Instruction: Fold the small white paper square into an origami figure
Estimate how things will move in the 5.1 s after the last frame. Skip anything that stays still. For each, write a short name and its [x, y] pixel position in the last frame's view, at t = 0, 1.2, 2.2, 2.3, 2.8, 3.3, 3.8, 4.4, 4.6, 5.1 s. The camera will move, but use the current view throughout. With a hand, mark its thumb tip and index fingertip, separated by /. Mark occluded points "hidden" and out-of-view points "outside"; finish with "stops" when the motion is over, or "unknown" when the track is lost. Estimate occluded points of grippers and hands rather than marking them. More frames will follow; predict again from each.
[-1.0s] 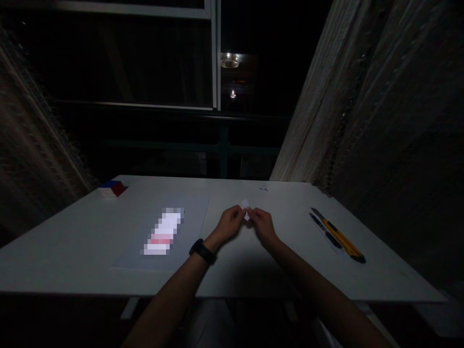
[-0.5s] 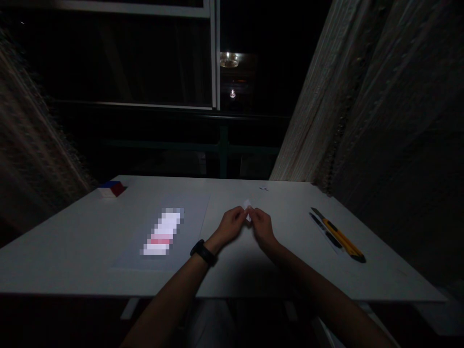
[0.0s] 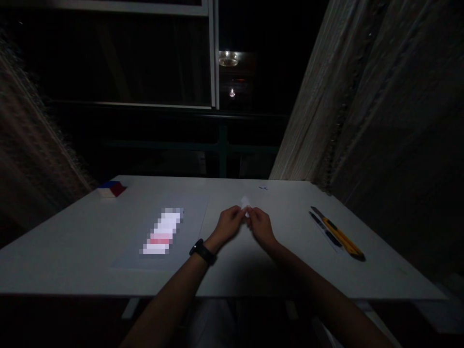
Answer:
left hand: [245, 210]/[245, 218] [241, 207]/[241, 217] [241, 207]/[241, 216] [241, 207]/[241, 216] [243, 207]/[243, 214] [242, 208]/[242, 207] stops
right hand: [249, 208]/[248, 219] [246, 215]/[244, 211] [250, 213]/[246, 209] [249, 214]/[245, 210] [251, 217]/[245, 212] [245, 218]/[241, 213] [244, 218]/[244, 216] stops

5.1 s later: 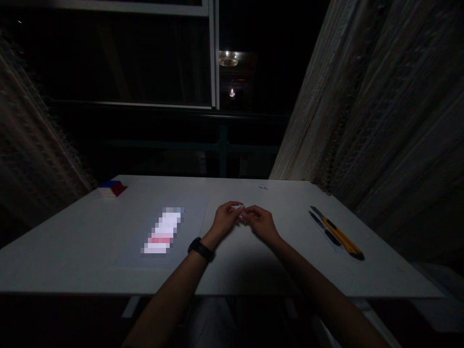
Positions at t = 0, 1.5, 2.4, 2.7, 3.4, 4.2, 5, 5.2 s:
left hand: [245, 209]/[243, 206] [245, 212]/[244, 203] [247, 213]/[246, 206] [247, 213]/[245, 206] [246, 213]/[246, 206] [244, 214]/[244, 204] [243, 219]/[243, 205] [244, 218]/[242, 205]

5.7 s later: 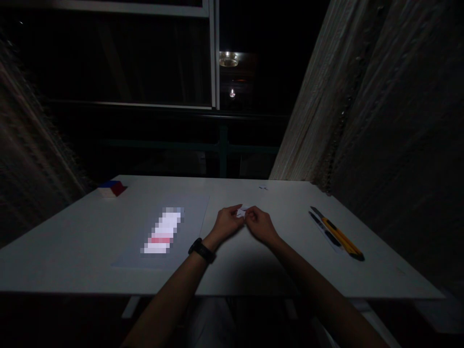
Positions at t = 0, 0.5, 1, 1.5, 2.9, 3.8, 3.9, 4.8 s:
left hand: [244, 219]/[241, 205] [240, 218]/[242, 206] [241, 217]/[242, 206] [242, 216]/[243, 206] [243, 211]/[237, 198] [243, 213]/[242, 217] stops
right hand: [248, 217]/[245, 216] [247, 217]/[245, 216] [247, 218]/[245, 216] [247, 218]/[247, 212] [255, 207]/[256, 207] [247, 213]/[247, 215] [248, 212]/[248, 214] [247, 211]/[248, 208]

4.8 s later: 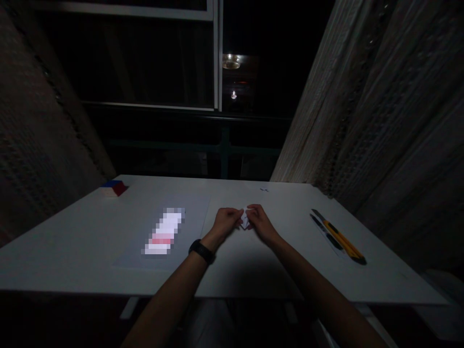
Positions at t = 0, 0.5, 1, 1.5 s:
left hand: [245, 211]/[243, 219] [244, 209]/[244, 217] [243, 209]/[244, 217] [230, 203]/[225, 199]
right hand: [248, 212]/[249, 209] [248, 211]/[246, 220] [248, 212]/[245, 219] [252, 208]/[248, 216]

